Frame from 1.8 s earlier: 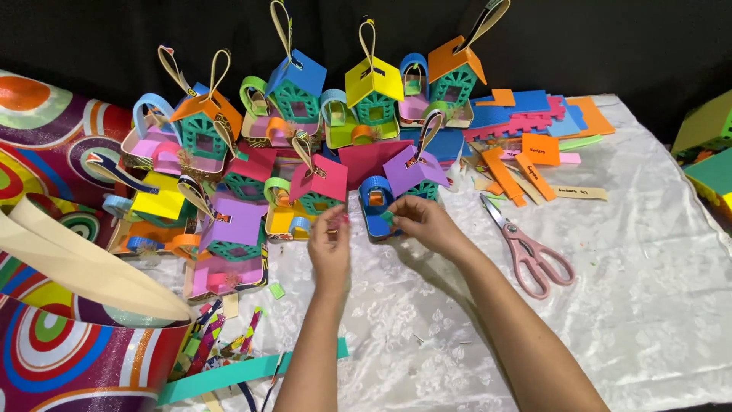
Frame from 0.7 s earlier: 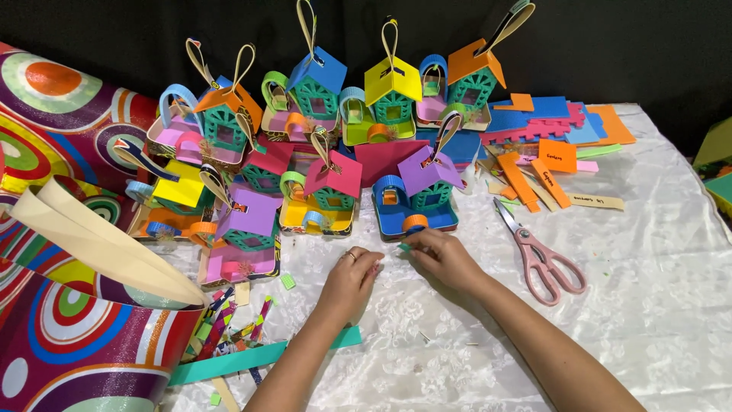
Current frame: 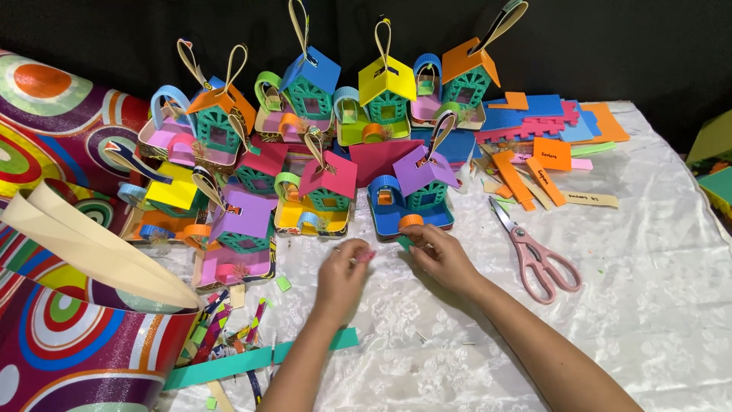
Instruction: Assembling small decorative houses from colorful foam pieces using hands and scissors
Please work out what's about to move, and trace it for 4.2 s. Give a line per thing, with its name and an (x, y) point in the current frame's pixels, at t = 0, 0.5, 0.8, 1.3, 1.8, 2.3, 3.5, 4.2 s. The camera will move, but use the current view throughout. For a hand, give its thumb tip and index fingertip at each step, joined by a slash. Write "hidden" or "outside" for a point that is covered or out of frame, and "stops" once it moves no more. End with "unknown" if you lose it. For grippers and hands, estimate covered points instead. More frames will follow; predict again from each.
small pink flower ornament: (365, 255) (332, 274) (321, 282) (300, 296) (380, 252) stops
left hand: (368, 264)/(368, 249) (333, 282)/(334, 268) (273, 302)/(272, 298) (301, 293)/(302, 294) (383, 257)/(383, 251) stops
right hand: (412, 250)/(401, 232) (413, 250)/(402, 237) (417, 248)/(413, 241) (408, 258)/(409, 240) (421, 248)/(414, 234) (420, 249)/(416, 240) (422, 249)/(411, 237) (422, 249)/(412, 234)

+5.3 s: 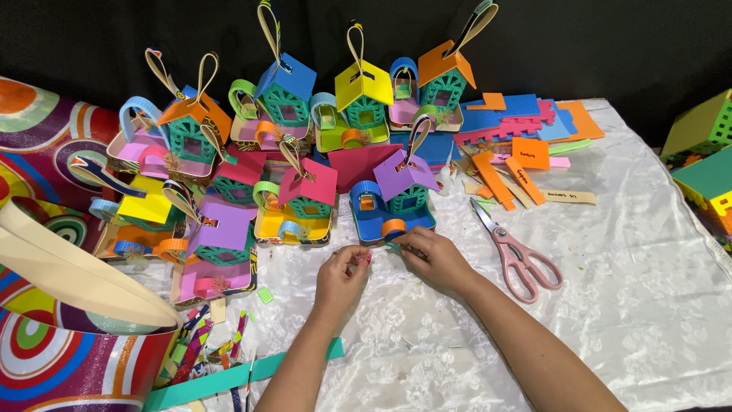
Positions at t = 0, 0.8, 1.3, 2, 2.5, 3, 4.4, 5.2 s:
right hand: (402, 251)/(394, 241) (402, 251)/(393, 242) (401, 252)/(392, 242) (401, 251)/(392, 241) (402, 252)/(392, 242) (402, 251)/(393, 242) (401, 255)/(393, 248) (497, 262)/(500, 238)

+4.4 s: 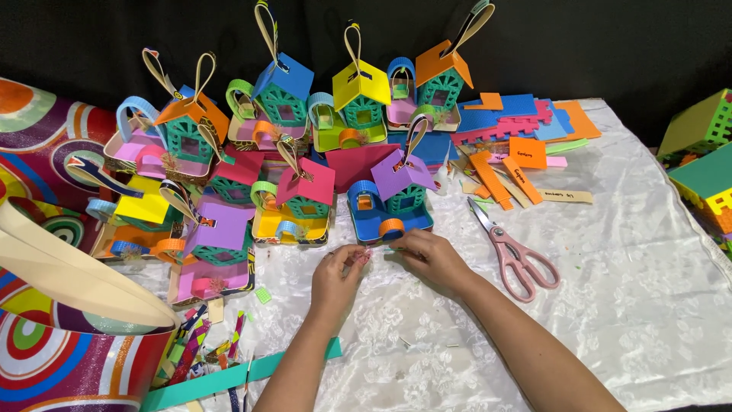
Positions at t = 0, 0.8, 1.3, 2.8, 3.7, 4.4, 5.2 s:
small teal foam piece: (396, 251) (396, 256) (396, 257) (389, 253) (390, 270) (362, 247) hidden
pink-handled scissors: (510, 248) (506, 247) (506, 249) (490, 247) (483, 239) (486, 222) (506, 224)
foam house with purple roof and blue base: (395, 198) (395, 198) (395, 198) (395, 198) (395, 198) (416, 187) (417, 197)
left hand: (361, 264)/(364, 252) (359, 266)/(362, 245) (393, 281)/(396, 264) (388, 275)/(391, 269) (380, 271)/(383, 268) (358, 259)/(357, 243) (377, 248)/(383, 244)
right hand: (399, 255)/(390, 247) (494, 261)/(497, 238) (499, 258)/(502, 237) (483, 260)/(489, 239) (491, 256)/(496, 240) (490, 245)/(483, 218) (518, 240)/(507, 224)

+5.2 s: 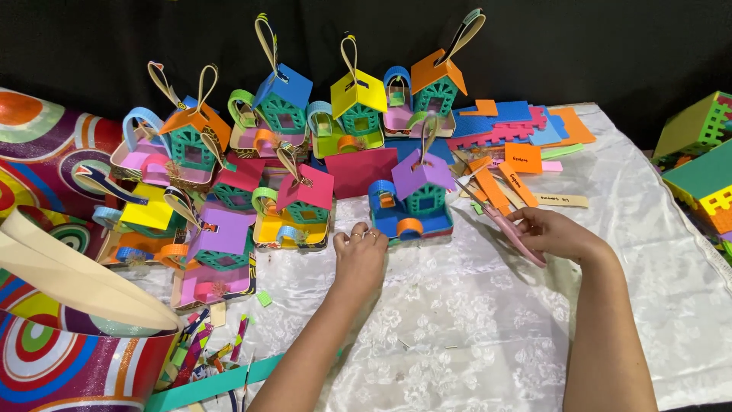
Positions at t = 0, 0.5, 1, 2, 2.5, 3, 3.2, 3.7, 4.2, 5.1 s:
small teal foam piece: hidden hidden hidden (339, 254) (338, 248) (344, 253) (353, 255) (352, 257) (351, 259) (353, 264)
small pink flower ornament: hidden hidden hidden (348, 270) (351, 267) (377, 256) stops
pink-handled scissors: (501, 224) (487, 238) stops
foam house with purple roof and blue base: (416, 200) (378, 205) stops
left hand: (377, 251)/(383, 247) (351, 252)/(346, 250) (345, 250)/(345, 247) (334, 266)/(333, 259) (334, 261)/(334, 256) (338, 264)/(337, 259) (345, 267)/(343, 265) (346, 268)/(353, 251) (348, 270)/(355, 251) (346, 270)/(351, 266)
right hand: (515, 242)/(504, 226) (503, 256)/(501, 235) (441, 188)/(465, 184) (446, 183)/(461, 178) (357, 280)/(351, 276) (384, 266)/(381, 261) (386, 262)/(387, 257) (387, 259)/(387, 252) (383, 267)/(383, 261) (386, 262)/(384, 254)

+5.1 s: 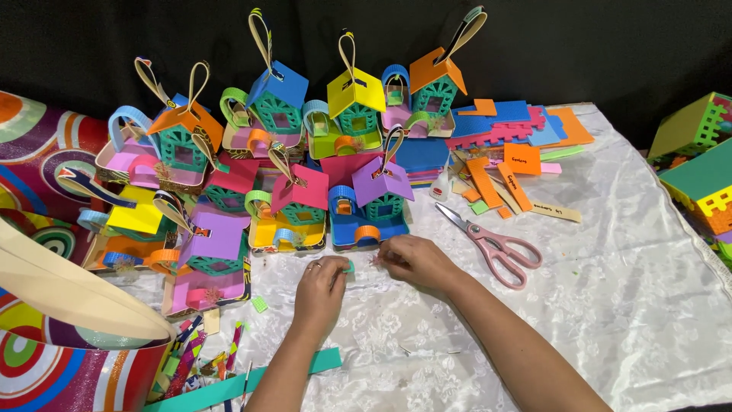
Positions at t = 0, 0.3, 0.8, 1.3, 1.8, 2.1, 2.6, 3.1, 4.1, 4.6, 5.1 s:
small teal foam piece: (350, 268) (352, 265) (351, 262) (356, 267) (362, 269) stops
small pink flower ornament: (376, 260) (374, 265) (371, 257) (368, 263) (366, 268) (363, 270) (371, 258) (363, 264) stops
left hand: (342, 274)/(347, 270) (343, 277)/(347, 275) (345, 271)/(338, 257) (347, 271)/(348, 258) (359, 276)/(360, 269) (355, 274)/(357, 269) (357, 275)/(354, 258) (361, 273)/(353, 259) (352, 267)/(338, 246) (353, 268)/(354, 253) (354, 273)/(342, 250)
right hand: (383, 266)/(382, 258) (378, 264)/(375, 262) (370, 261)/(372, 253) (375, 260)/(370, 252) (369, 263)/(362, 255) (366, 268)/(357, 257) (369, 257)/(366, 253) (364, 259)/(364, 256) (364, 266)/(364, 262) (363, 269)/(362, 265) (366, 273)/(363, 263)

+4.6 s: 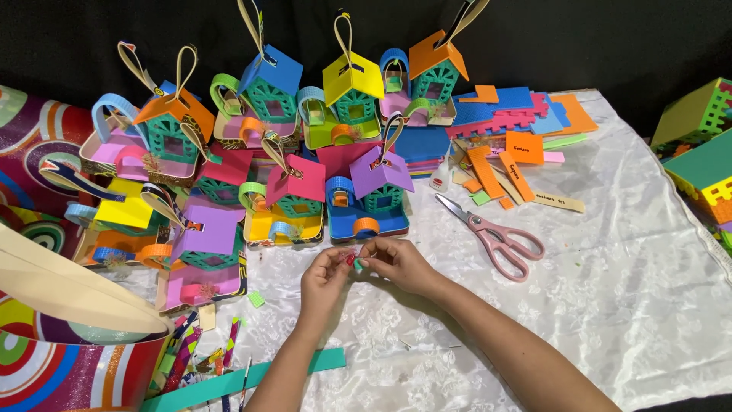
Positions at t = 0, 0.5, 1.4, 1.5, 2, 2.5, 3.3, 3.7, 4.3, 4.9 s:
small white glue bottle: (440, 177) (440, 177) (440, 177) (440, 177) (440, 177) (442, 180) (410, 214) (401, 224) (400, 223) (397, 229)
left hand: (352, 262)/(352, 247) (353, 267)/(340, 243) (357, 272)/(361, 259) (357, 271)/(359, 260) (349, 269)/(351, 257) (352, 269)/(356, 259) (345, 267)/(352, 247) (347, 266)/(350, 252) stops
right hand: (362, 263)/(361, 259) (365, 267)/(362, 257) (372, 269)/(366, 260) (372, 267)/(365, 259) (373, 265)/(366, 256) (441, 181)/(465, 158) (419, 218)/(403, 202) (410, 222)/(396, 217) (413, 217)/(399, 216) (403, 220)/(391, 217)

